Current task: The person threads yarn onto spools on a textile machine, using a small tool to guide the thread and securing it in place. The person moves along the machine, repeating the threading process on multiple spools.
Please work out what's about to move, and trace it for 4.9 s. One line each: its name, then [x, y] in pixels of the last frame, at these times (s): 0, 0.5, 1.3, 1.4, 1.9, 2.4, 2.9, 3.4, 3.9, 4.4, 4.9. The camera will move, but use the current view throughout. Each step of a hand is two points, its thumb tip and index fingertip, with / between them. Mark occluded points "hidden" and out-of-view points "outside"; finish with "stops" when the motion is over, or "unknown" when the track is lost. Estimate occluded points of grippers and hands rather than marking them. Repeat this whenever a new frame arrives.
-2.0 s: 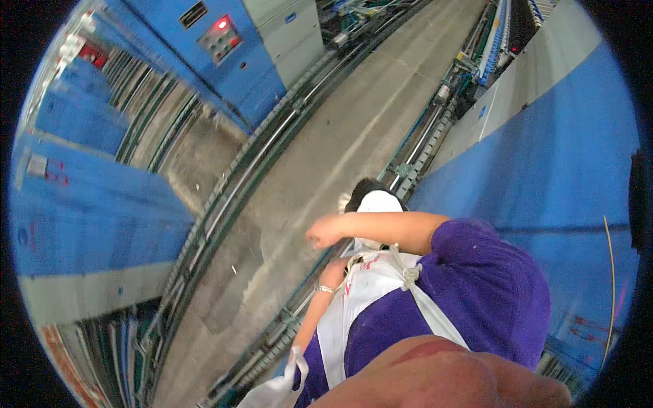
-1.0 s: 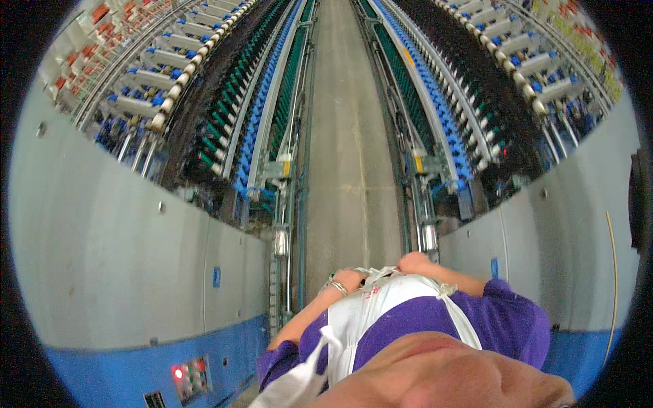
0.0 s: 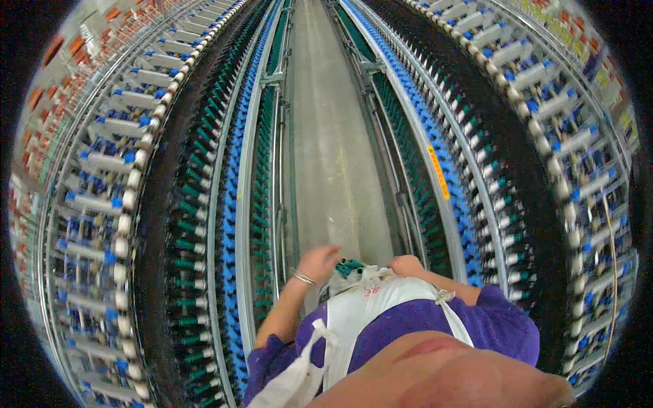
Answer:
left hand: [339, 259]/[337, 251] [306, 13]/[304, 24] outside outside outside outside outside outside outside outside/[267, 0] [272, 1]/[272, 2]
right hand: [390, 273]/[392, 271] [358, 133]/[360, 134] [332, 45]/[334, 47] [329, 40]/[331, 42] [325, 23]/[325, 24] [310, 12]/[310, 14] outside outside outside outside outside

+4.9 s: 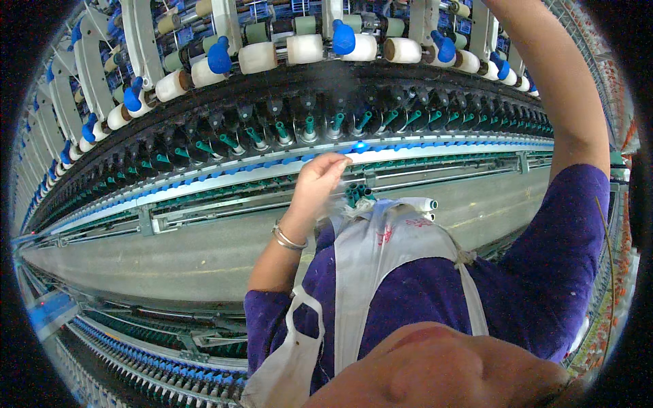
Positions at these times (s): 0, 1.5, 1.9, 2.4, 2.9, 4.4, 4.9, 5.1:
green bobbin with white yarn: [361, 123] [361, 123] [361, 123] [361, 123] [392, 113] [408, 203] [410, 208] [413, 209]
left hand: [346, 162]/[351, 160] [315, 184]/[317, 185] [290, 221]/[278, 213] [372, 134]/[356, 123] [388, 101]/[383, 96] [411, 143]/[419, 156] stops
right hand: outside [417, 14]/[413, 14] [405, 25]/[398, 24] [419, 189]/[412, 181] [412, 201]/[410, 184] [403, 213]/[406, 220] [437, 187]/[426, 187] [406, 223]/[395, 208]

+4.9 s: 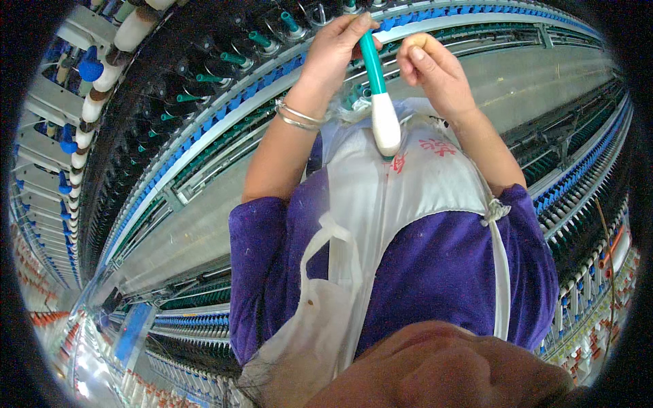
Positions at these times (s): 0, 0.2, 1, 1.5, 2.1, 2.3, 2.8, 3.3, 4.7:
green bobbin with white yarn: [379, 94] [379, 95] [388, 94] [388, 96] [381, 94] [381, 92] [396, 99] [419, 94] [214, 163]
left hand: [364, 17]/[375, 27] [357, 16]/[378, 25] [364, 15]/[397, 33] [358, 15]/[387, 33] [347, 19]/[370, 30] [358, 17]/[379, 30] [395, 18]/[403, 32] [428, 67]/[432, 85] [203, 147]/[212, 152]
right hand: [406, 58]/[394, 61] [379, 114]/[366, 99] [395, 69]/[371, 66] [393, 88]/[381, 82] [408, 124]/[407, 117] [404, 124]/[408, 119] [427, 31]/[430, 33] [454, 21]/[458, 24] [370, 41]/[356, 31]

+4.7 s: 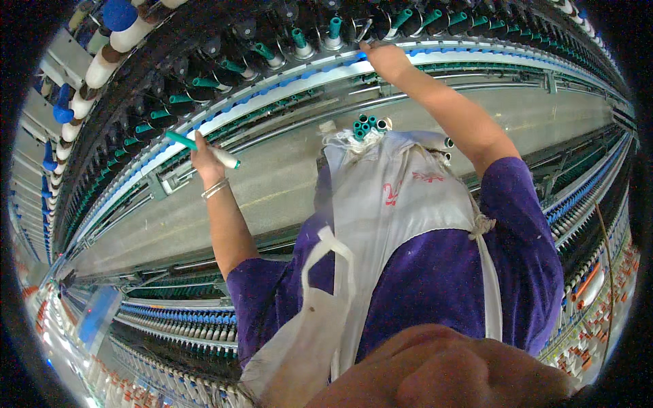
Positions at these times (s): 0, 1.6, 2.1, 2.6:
left hand: [197, 132]/[204, 139] [397, 38]/[385, 18] outside outside
right hand: [377, 57]/[365, 45] outside unknown

